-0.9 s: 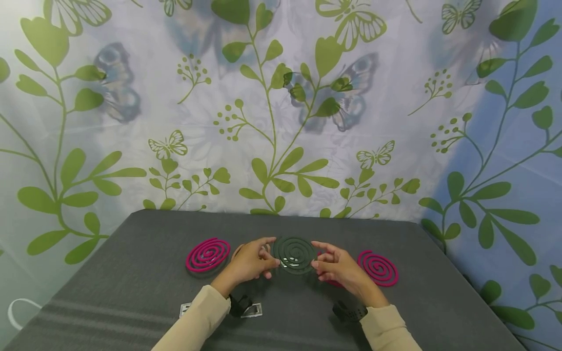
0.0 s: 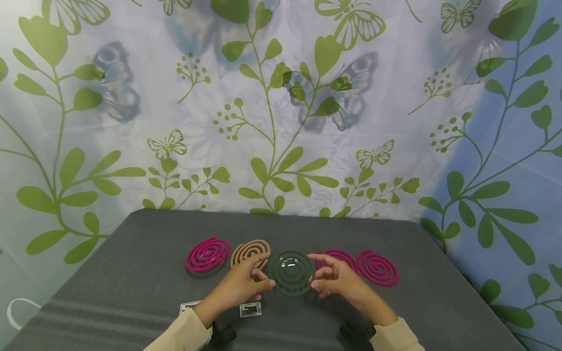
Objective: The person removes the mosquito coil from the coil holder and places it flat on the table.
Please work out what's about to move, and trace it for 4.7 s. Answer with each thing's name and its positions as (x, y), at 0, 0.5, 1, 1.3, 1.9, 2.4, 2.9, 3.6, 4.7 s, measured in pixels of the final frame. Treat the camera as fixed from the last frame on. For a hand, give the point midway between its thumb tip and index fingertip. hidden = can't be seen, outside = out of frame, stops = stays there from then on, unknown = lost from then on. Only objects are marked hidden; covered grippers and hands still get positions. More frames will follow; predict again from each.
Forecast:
dark green mosquito coil: (292, 273) (289, 286) (290, 300) (291, 306) (291, 312) stops
left hand: (276, 269) (274, 283) (275, 299) (275, 305) (274, 314) (274, 318) (276, 312) (265, 290) (241, 256)
right hand: (313, 271) (312, 282) (313, 295) (314, 299) (314, 306) (314, 308) (314, 306) (309, 292) (291, 265)

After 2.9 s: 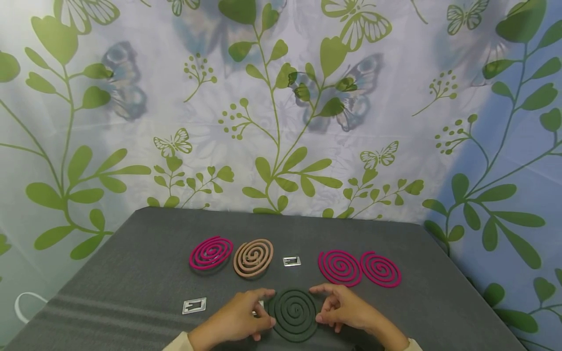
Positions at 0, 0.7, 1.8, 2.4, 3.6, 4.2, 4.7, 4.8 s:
left hand: (279, 310) (268, 288) (244, 254) (242, 256) (241, 258) (240, 255) (242, 250) (242, 250)
right hand: (317, 305) (312, 291) (294, 264) (277, 255) (273, 257) (274, 254) stops

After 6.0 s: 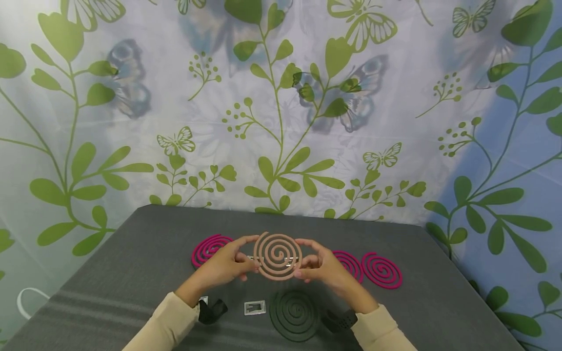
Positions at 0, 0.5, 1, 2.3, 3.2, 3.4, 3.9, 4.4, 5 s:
tan mosquito coil: (278, 255) (293, 265) (305, 275) (341, 302) (352, 313) (352, 315) stops
left hand: (263, 251) (276, 259) (290, 269) (327, 299) (338, 314) (338, 317) (338, 320) (338, 314) (314, 303)
right hand: (299, 257) (313, 265) (326, 275) (364, 300) (373, 308) (374, 310) (375, 311) (375, 307) (360, 288)

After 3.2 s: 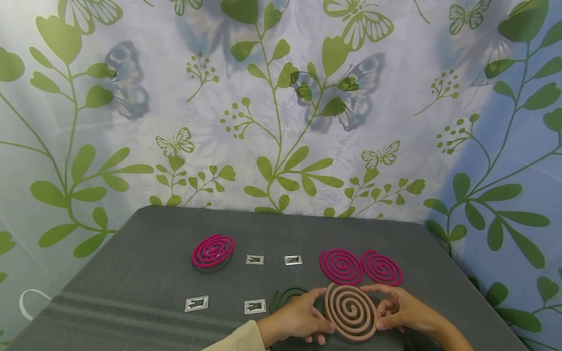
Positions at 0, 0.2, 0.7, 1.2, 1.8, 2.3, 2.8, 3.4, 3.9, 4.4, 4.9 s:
left hand: (337, 312) (337, 315) (337, 318) (337, 312) (313, 301) (285, 273) (265, 254) (231, 234) (210, 228) (200, 233) (196, 240)
right hand: (372, 306) (373, 308) (374, 309) (374, 305) (359, 286) (342, 279) (322, 273) (302, 267) (286, 259) (271, 257) (260, 253)

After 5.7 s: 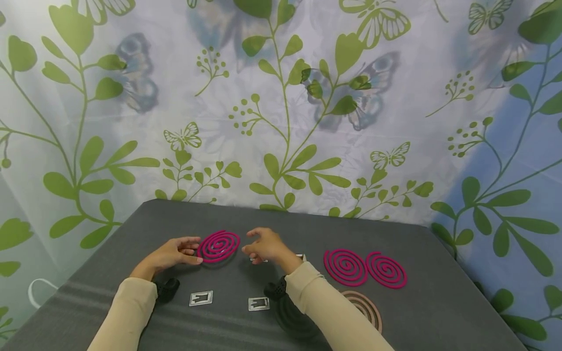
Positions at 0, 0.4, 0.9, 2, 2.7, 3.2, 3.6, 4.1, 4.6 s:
pink mosquito coil: (219, 247) (219, 247) (220, 246) (222, 235) (232, 235) (242, 234) (252, 236) (266, 246) (282, 254)
left hand: (203, 251) (203, 253) (204, 253) (205, 237) (218, 233) (226, 232) (236, 234) (252, 242) (268, 250)
right hand: (248, 244) (240, 245) (237, 245) (243, 237) (254, 237) (264, 237) (274, 239) (289, 248) (305, 256)

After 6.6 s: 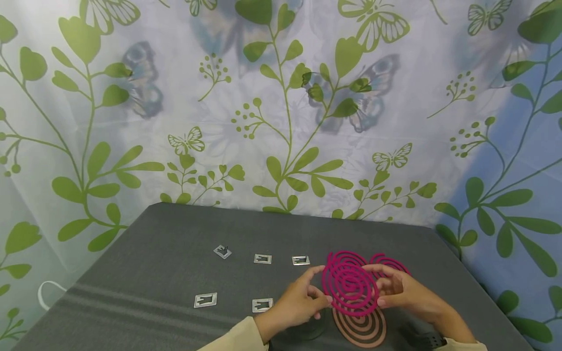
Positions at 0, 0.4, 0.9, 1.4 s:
pink mosquito coil: (351, 287) (365, 289) (385, 294) (397, 300)
left hand: (335, 284) (349, 286) (367, 291) (382, 302)
right hand: (374, 284) (389, 285) (408, 290) (423, 296)

